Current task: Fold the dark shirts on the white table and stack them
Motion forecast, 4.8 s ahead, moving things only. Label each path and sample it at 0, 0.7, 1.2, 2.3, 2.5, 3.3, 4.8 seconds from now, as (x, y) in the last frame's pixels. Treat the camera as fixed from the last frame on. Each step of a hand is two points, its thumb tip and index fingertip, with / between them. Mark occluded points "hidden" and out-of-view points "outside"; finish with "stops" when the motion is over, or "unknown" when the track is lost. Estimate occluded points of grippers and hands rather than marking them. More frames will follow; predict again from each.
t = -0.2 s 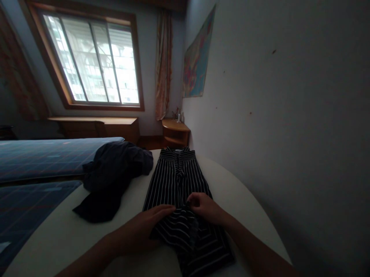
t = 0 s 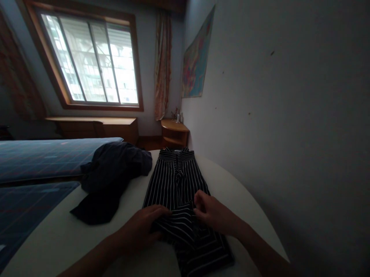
black shirt with white pinstripes: (178, 202) (180, 200) (180, 196) (177, 188) (178, 189) hidden (179, 212)
left hand: (155, 233)/(173, 216) (164, 195)/(169, 197) (162, 191)/(163, 178) (162, 197)/(165, 193) (160, 224)/(168, 216) unknown
right hand: (196, 213)/(195, 207) (214, 226)/(210, 221) (203, 195)/(204, 183) (191, 212)/(189, 202) (195, 221)/(191, 214) unknown

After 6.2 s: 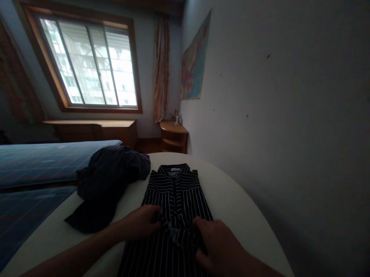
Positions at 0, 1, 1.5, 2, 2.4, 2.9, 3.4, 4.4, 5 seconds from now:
black shirt with white pinstripes: (176, 219) (175, 222) (176, 206) (175, 204) (175, 204) (175, 207) (175, 208) (176, 205) (177, 217)
left hand: (159, 224)/(162, 222) (154, 204)/(159, 198) (160, 168)/(162, 165) (160, 170)/(162, 169) (160, 168)/(162, 165) (170, 174)/(169, 167) (166, 190)/(167, 178) (161, 251)/(165, 252) outside
right hand: (201, 251)/(194, 232) (200, 200)/(197, 198) (191, 165)/(190, 163) (188, 168)/(185, 165) (189, 166)/(184, 162) (176, 174)/(175, 168) (182, 185)/(182, 177) (181, 253)/(176, 248) outside

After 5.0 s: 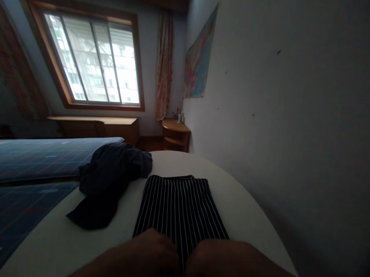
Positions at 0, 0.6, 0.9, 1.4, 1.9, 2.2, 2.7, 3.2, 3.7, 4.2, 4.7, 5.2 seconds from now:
black shirt with white pinstripes: (179, 217) (180, 222) (180, 225) (180, 223) (179, 223) (179, 224) (179, 224) (179, 224) (178, 223) (179, 221) stops
left hand: outside (157, 181)/(156, 179) (149, 187)/(151, 185) (150, 190)/(146, 187) (154, 192)/(153, 187) (155, 188)/(151, 186) (156, 178)/(153, 179) (153, 179)/(151, 178) (153, 178)/(151, 175) (163, 192)/(164, 178) (159, 193)/(161, 189) (159, 195)/(162, 188)
right hand: outside (201, 187)/(201, 182) (208, 191)/(203, 188) (201, 200)/(199, 191) (192, 187)/(193, 187) (189, 184)/(187, 182) (191, 192)/(190, 178) (200, 182)/(200, 180) (197, 178)/(197, 176) (192, 190)/(193, 184) (197, 195)/(198, 189) (201, 197)/(200, 190)

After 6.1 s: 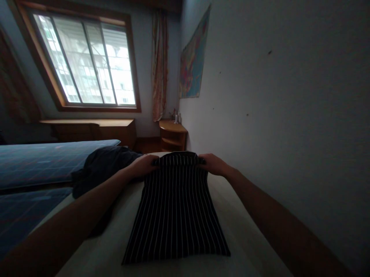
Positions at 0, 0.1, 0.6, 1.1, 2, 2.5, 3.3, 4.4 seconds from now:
black shirt with white pinstripes: (177, 206) (177, 207) (177, 223) (176, 228) (175, 204) stops
left hand: (158, 168)/(158, 167) (157, 169)/(155, 168) (136, 203)/(148, 202) (134, 236)/(153, 233) (133, 219)/(154, 205) (137, 220)/(141, 219) (137, 228)/(146, 217) (150, 214)/(157, 208)
right hand: (198, 166)/(197, 166) (201, 168)/(201, 168) (217, 202)/(208, 203) (214, 235)/(203, 232) (208, 218)/(191, 199) (201, 223)/(186, 208) (204, 219)/(192, 206) (195, 218)/(182, 208)

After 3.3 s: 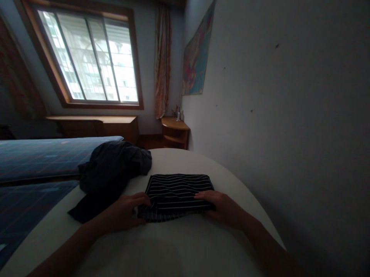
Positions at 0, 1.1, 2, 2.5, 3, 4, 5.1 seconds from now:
left hand: (142, 218)/(150, 209) (154, 205)/(161, 200) (160, 208)/(165, 202) (161, 213)/(163, 208) (160, 205)/(162, 201) (165, 187)/(167, 183) (160, 178)/(160, 174)
right hand: (206, 212)/(194, 199) (197, 211)/(185, 201) (205, 201)/(203, 192) (209, 214)/(204, 209) (213, 213)/(206, 204) (184, 193)/(186, 183) (185, 193)/(184, 179)

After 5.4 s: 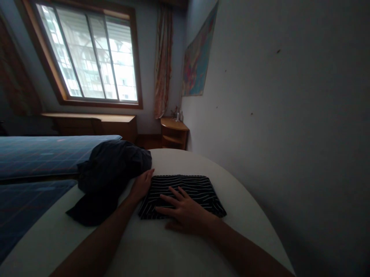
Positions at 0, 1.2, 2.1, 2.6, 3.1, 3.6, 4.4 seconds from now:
black shirt with white pinstripes: (182, 195) (210, 168) (212, 170) stops
dark gray shirt: (114, 163) (114, 163) (113, 163) (115, 161) (119, 163) (138, 184) (165, 201)
left hand: (151, 171)/(155, 170) (159, 182)/(158, 176) (132, 166)/(123, 152) (115, 157)/(114, 157) (147, 163)/(149, 162) (171, 186)/(173, 182) (155, 185)/(159, 181)
right hand: (165, 230)/(156, 210) (190, 163)/(191, 159) (179, 184)/(181, 176) (179, 184)/(180, 176) (172, 183)/(175, 169) (171, 184)/(169, 181) (177, 176)/(175, 173)

